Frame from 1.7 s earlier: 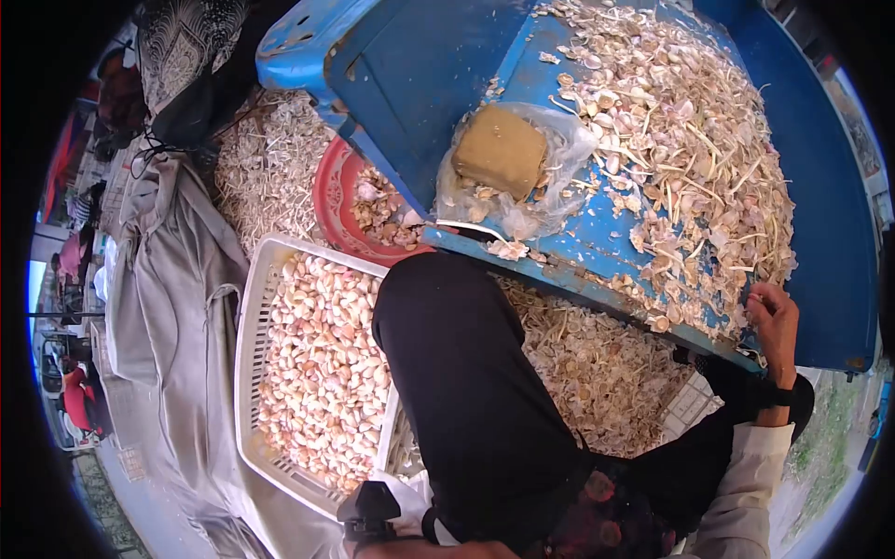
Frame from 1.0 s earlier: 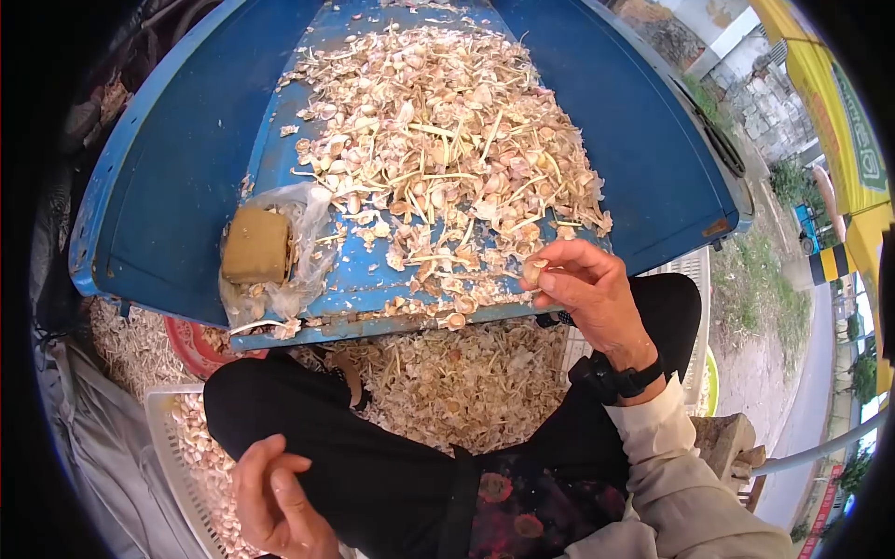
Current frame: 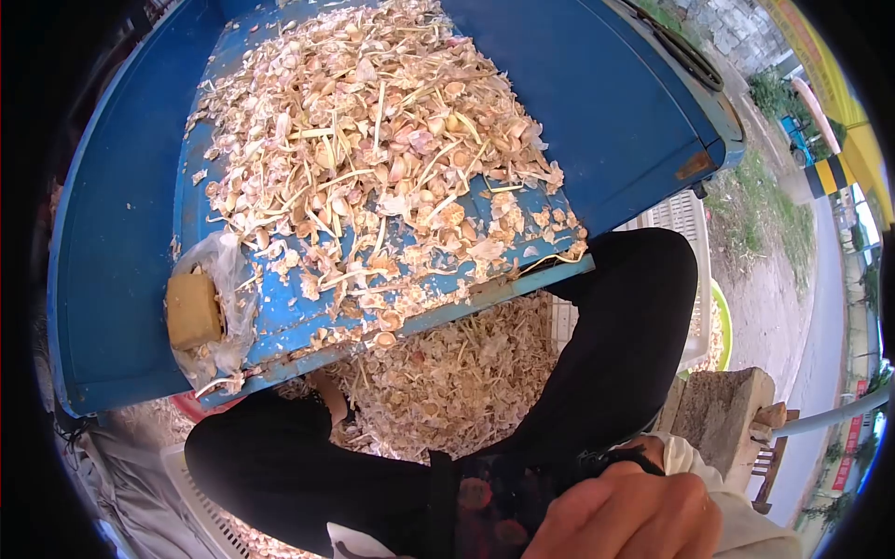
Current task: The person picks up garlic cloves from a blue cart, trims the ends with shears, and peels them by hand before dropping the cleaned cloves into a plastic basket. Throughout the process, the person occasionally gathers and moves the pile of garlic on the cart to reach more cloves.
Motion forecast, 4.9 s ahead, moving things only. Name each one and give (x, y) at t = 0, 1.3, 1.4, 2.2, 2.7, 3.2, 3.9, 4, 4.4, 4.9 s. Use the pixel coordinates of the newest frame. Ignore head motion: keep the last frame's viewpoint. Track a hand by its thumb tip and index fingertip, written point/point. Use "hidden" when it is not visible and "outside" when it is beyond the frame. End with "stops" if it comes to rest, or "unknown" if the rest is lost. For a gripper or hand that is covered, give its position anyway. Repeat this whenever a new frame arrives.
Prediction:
handful of garlic cloves: hidden (399, 328) (399, 322) (456, 539) hidden hidden (338, 354) (360, 373) (363, 369) (385, 329)
small garlic clove: hidden hidden hidden hidden hidden (459, 220) (396, 328) (388, 341) (362, 390) (388, 347)
left hand: outside (387, 288)/(410, 292) (389, 286)/(410, 288) (443, 520)/(487, 511) unknown
right hand: outside/(465, 546) (455, 208)/(446, 194) (443, 215)/(437, 201) (433, 227)/(432, 218) unknown

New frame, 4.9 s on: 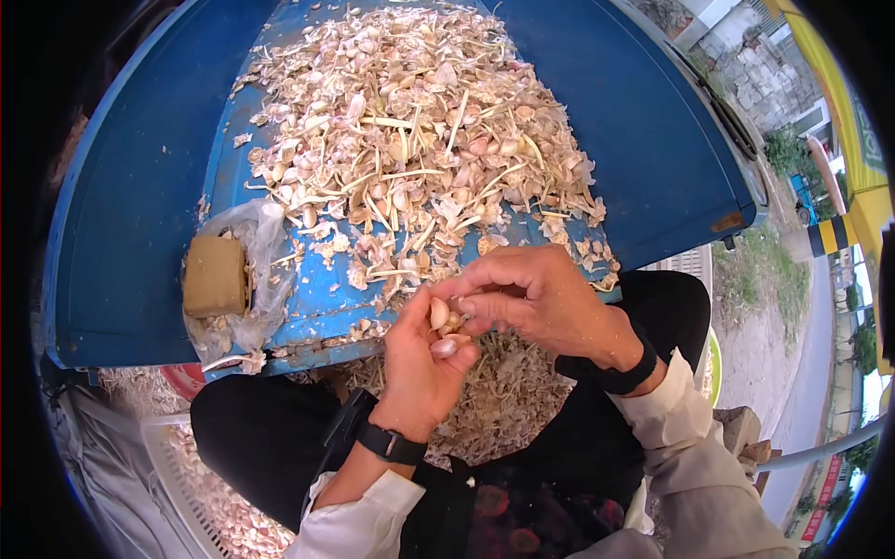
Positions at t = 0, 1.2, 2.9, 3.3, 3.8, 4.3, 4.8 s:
handful of garlic cloves: (445, 328) (402, 305) hidden (404, 372) (398, 355) (435, 350) hidden
papery garlic clove: hidden (461, 222) hidden (452, 324) (449, 313) (512, 287) (586, 257)
left hand: (421, 283)/(458, 286) (422, 268)/(440, 266) (530, 506)/(514, 453) (442, 338)/(442, 297) (428, 325)/(428, 313) (428, 324)/(446, 309) (501, 537)/(536, 505)
right hand: (473, 291)/(468, 278) (475, 234)/(468, 206) (570, 477)/(555, 429) (471, 337)/(459, 310) (457, 337)/(456, 304) outside (589, 274)/(576, 258)

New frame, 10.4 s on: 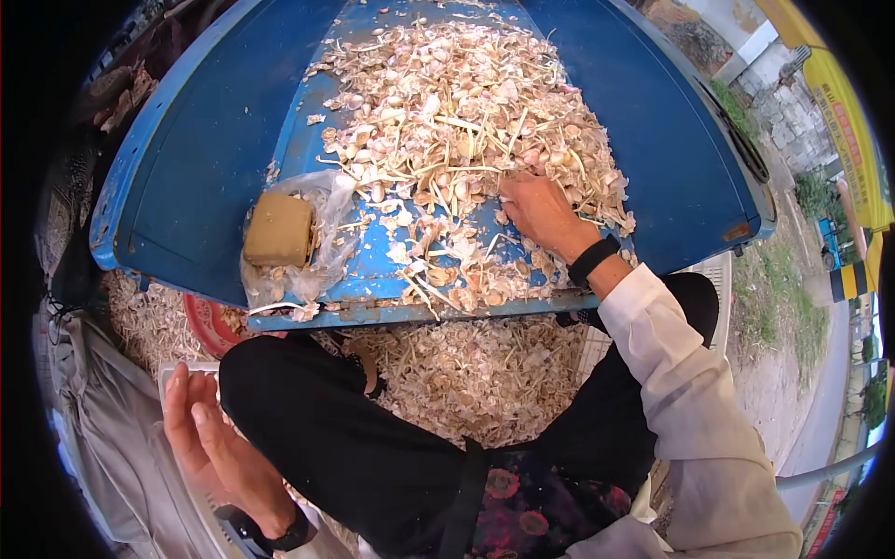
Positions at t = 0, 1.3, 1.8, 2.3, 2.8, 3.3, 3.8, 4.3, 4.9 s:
black metal shears: (741, 143) (741, 143) (741, 143) (741, 143) (741, 143) (741, 144) (741, 145) (610, 239) (557, 295)
handful of pale garlic cloves: hidden (379, 268) (435, 257) (414, 270) hidden hidden hidden (458, 275) (460, 296)
large pale garlic clove: hidden hidden hidden hidden (463, 172) (459, 235) (477, 250) (483, 258) (488, 280)
left hand: (199, 409)/(186, 378) (366, 262)/(386, 260) (451, 225)/(456, 224) (404, 240)/(422, 233) (435, 230)/(442, 224) (449, 235)/(455, 223) (473, 249)/(468, 230) (488, 262)/(484, 242) (494, 286)/(495, 262)
right hand: (510, 202)/(509, 193) (464, 217)/(458, 205) (474, 221)/(473, 214) (485, 215)/(472, 210) (464, 187)/(465, 160) (672, 133)/(671, 120) (761, 159)/(752, 143) (628, 277)/(649, 232) (547, 328)/(573, 294)

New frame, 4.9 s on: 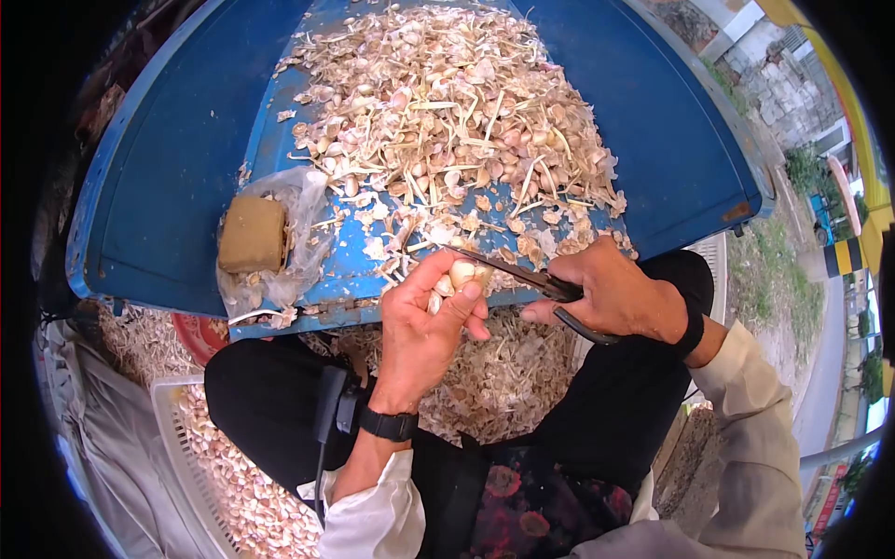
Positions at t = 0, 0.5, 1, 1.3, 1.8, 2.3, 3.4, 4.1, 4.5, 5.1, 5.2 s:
black metal shears: (545, 285) (588, 249) (763, 326) (747, 335) (523, 187) (527, 196) (500, 143) (440, 161) (409, 162) (411, 153) (396, 156)
handful of pale garlic cloves: (439, 293) (481, 316) hidden hidden hidden (420, 226) (405, 245) (416, 257) (402, 258) stops
large pale garlic clove: (468, 274) (564, 297) hidden hidden hidden hidden hidden hidden hidden hidden hidden
left hand: (475, 281)/(475, 254) (512, 301)/(507, 255) (446, 171)/(441, 183) (466, 173)/(447, 176) (475, 203)/(468, 218) (399, 206)/(420, 215) (382, 216)/(397, 209) (395, 217)/(426, 212) (378, 222)/(397, 220) (372, 222)/(401, 215) (369, 225)/(396, 218)
right hand: (535, 322)/(563, 283) (567, 300)/(571, 291) (746, 332)/(749, 329) (725, 329)/(730, 325) (489, 211)/(499, 213) (493, 220)/(503, 221) (500, 170)/(512, 168) (430, 188)/(451, 185) (420, 186)/(437, 177) (411, 183)/(430, 179) (412, 180)/(426, 176)

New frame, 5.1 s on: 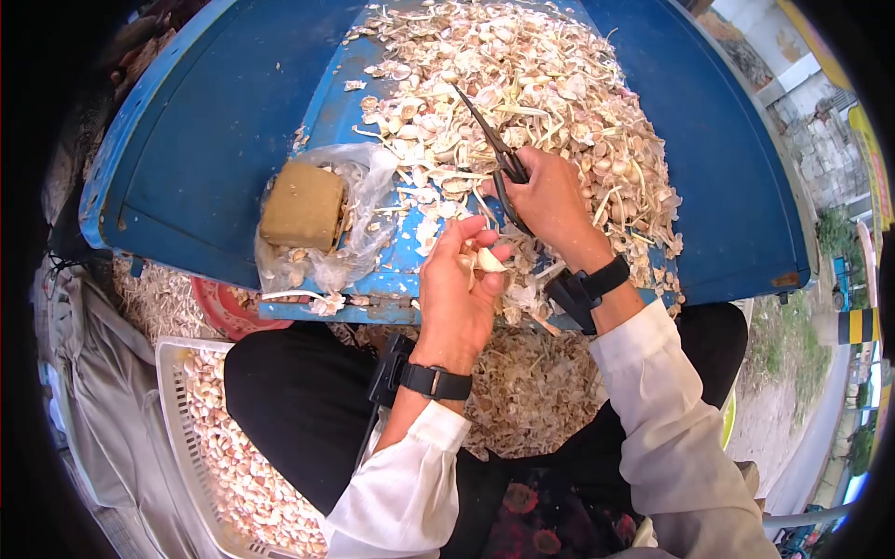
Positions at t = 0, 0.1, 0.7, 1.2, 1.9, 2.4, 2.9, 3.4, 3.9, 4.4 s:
black metal shears: (502, 157) (482, 156) (537, 218) (586, 180) (521, 218) (722, 293) (769, 478) (765, 331) (676, 260) (588, 191)
handful of pale garlic cloves: (482, 261) (479, 262) (483, 264) (511, 269) (476, 272) hidden hidden hidden hidden hidden
left hand: (449, 222)/(480, 220) (446, 223)/(474, 221) (509, 238)/(512, 227) (540, 258)/(542, 243) (511, 264)/(501, 252) (184, 413)/(177, 397) (238, 394)/(214, 355) (569, 318)/(555, 271) (596, 352)/(593, 306) (550, 261)/(541, 235)
right hand: (494, 187)/(513, 188) (492, 184)/(506, 182) (522, 251)/(531, 254) (553, 217)/(566, 221) (500, 254)/(523, 254) (652, 390)/(647, 361) (710, 542)/(716, 508) (742, 359)/(725, 327) (662, 277)/(671, 277) (573, 217)/(582, 210)

